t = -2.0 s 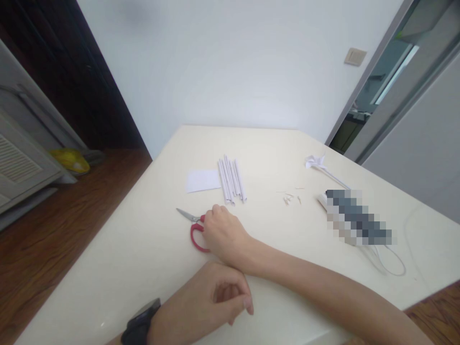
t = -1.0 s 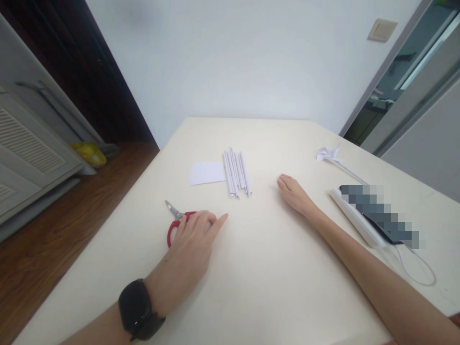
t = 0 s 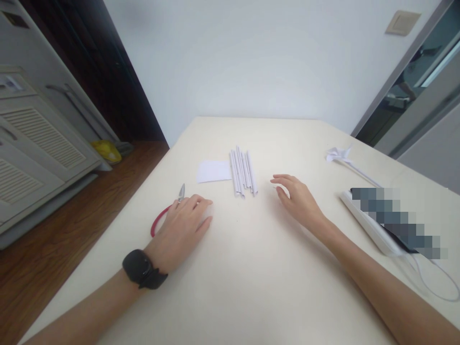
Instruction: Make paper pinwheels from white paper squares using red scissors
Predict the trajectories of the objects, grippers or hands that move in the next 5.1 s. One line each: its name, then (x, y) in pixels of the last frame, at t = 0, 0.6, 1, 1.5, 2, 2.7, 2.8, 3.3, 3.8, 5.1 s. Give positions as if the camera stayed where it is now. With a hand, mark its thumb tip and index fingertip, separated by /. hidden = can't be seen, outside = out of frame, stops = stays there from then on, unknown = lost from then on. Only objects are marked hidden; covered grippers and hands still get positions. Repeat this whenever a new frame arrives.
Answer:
red-handled scissors: (172, 208) (180, 220) (180, 220) (180, 220) (180, 220) (180, 220) (180, 220) (180, 220) (180, 220) (176, 207)
white paper square: (214, 171) (214, 171) (214, 171) (211, 173) (227, 174) (252, 222) (253, 220) (260, 214) (257, 246) (246, 237)
left hand: (210, 216)/(215, 208) (208, 183)/(205, 173) (205, 181)/(203, 180) (202, 181)/(199, 183) (203, 179)/(204, 178) (220, 204)/(237, 203) (226, 209)/(246, 212) (241, 236)/(247, 238) (236, 231)/(238, 234) (184, 207)/(185, 183)
right hand: (280, 189)/(270, 183) (287, 187)/(276, 185) (288, 187)/(277, 186) (286, 190)/(276, 189) (279, 186)/(265, 197) (261, 208)/(258, 217) (262, 206)/(258, 214) (270, 196)/(264, 188) (261, 225)/(265, 230) (259, 222)/(265, 232)

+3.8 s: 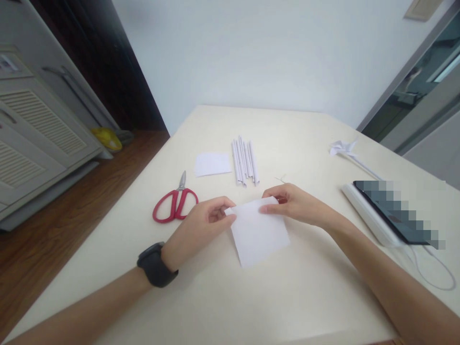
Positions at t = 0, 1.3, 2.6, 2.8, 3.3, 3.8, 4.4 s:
red-handled scissors: (178, 197) (178, 189) (241, 214) (241, 212) (251, 212) (265, 191) (267, 197)
white paper square: (259, 230) (247, 222) (237, 234) stops
left hand: (238, 214)/(240, 218) (186, 190)/(187, 166) (244, 225)/(253, 186) (239, 217)/(253, 186) (224, 199)/(227, 173) (224, 219)/(228, 207) (224, 209)/(227, 207)
right hand: (264, 209)/(268, 215) (261, 208)/(267, 218) (246, 235)/(245, 211) (243, 232)/(237, 210) (254, 214)/(248, 200) (265, 195)/(262, 183) (263, 200)/(261, 194)

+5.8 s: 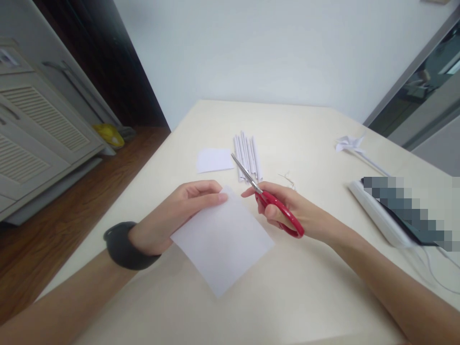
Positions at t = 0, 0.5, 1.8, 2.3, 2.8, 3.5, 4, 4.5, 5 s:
red-handled scissors: (269, 199) (269, 208) (265, 224) (264, 222) (264, 222) (264, 222) (265, 213) (283, 192) (278, 195)
white paper square: (223, 240) (223, 243) (224, 257) (225, 255) (223, 259) (221, 259) (218, 283) (227, 216) (219, 206)
left hand: (226, 197)/(222, 205) (229, 198)/(221, 205) (234, 203)/(227, 214) (235, 202)/(226, 215) (234, 206)/(228, 213) (233, 206)/(226, 214) (244, 231)/(235, 237) (226, 202)/(233, 185) (204, 172)/(225, 178)
right hand: (262, 210)/(248, 201) (253, 213)/(245, 205) (243, 236)/(258, 233) (243, 231)/(258, 233) (243, 231)/(261, 234) (243, 229)/(261, 232) (248, 229)/(243, 218) (267, 198)/(265, 188) (260, 201)/(260, 193)

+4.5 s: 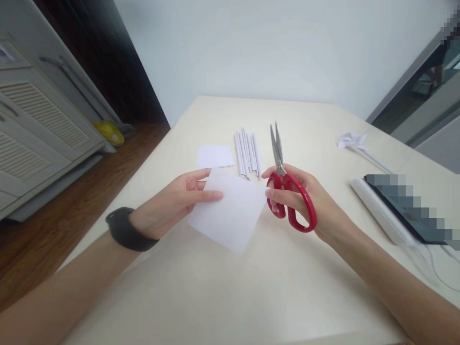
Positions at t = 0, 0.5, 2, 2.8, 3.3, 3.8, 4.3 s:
red-handled scissors: (285, 186) (280, 188) (260, 211) (258, 214) stops
white paper square: (229, 208) (221, 198) (182, 176) (184, 178) stops
left hand: (228, 196)/(235, 179) (205, 166)/(227, 172) (223, 194)/(205, 223) (235, 204)/(242, 197) (231, 197)/(225, 224) (230, 195)/(227, 222) (231, 194)/(231, 220)
right hand: (269, 192)/(267, 182) (263, 195)/(262, 186) (252, 203)/(243, 217) (244, 213)/(232, 218) (245, 213)/(238, 220) (243, 214)/(236, 218) (242, 215)/(241, 223)

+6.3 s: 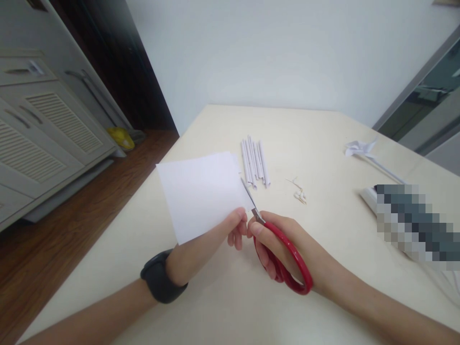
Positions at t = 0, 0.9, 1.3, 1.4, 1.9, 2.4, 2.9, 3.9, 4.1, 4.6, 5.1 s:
red-handled scissors: (272, 239) (277, 235) (289, 202) (291, 202) (294, 198) (294, 200) (299, 191) (289, 202) (291, 199) (290, 219) (302, 224)
white paper square: (203, 196) (205, 188) (233, 204) (236, 207) (244, 197) (233, 188) (243, 195) (250, 202) (251, 204) (258, 211) (258, 212)
left hand: (243, 213)/(233, 244) (239, 200)/(242, 223) (262, 231)/(254, 267) (265, 236)/(258, 271) (240, 199)/(245, 200) (231, 192)/(239, 187) (234, 197)/(236, 201) (239, 194)/(243, 184) (239, 195)/(245, 194) (244, 199)/(242, 217) (243, 199)/(247, 216)
right hand: (256, 232)/(265, 251) (263, 219)/(260, 243) (275, 204)/(275, 192) (276, 206)/(277, 192) (276, 204)/(281, 195) (279, 203)/(279, 191) (285, 193)/(285, 182) (278, 201)/(276, 194) (285, 196)/(284, 191) (288, 214)/(283, 215) (292, 191)/(281, 203)

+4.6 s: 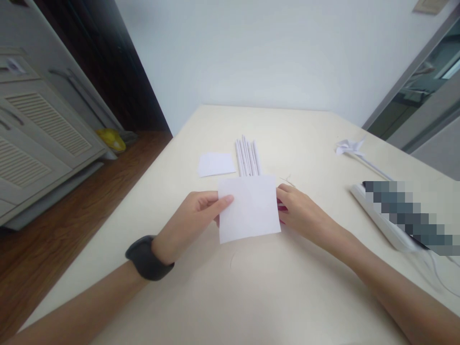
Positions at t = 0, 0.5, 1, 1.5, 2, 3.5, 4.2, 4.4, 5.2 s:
red-handled scissors: (280, 215) (291, 219) stops
white paper square: (249, 208) (250, 209) (254, 206) (255, 197) (253, 200) (248, 212) (254, 210) stops
left hand: (234, 196)/(233, 214) (234, 197)/(238, 214) (239, 202)/(248, 209) (245, 212)/(247, 221) (247, 214)/(252, 217) (253, 223)/(257, 210) (247, 220)/(254, 232) (252, 228)/(258, 242) (251, 233)/(257, 246)
right hand: (279, 211)/(275, 212) (282, 187)/(273, 200) (274, 194)/(258, 186) (277, 189)/(261, 182) (274, 197)/(257, 175) (252, 229)/(246, 189) (257, 219)/(267, 220) (257, 219)/(266, 219) (257, 219)/(265, 226)

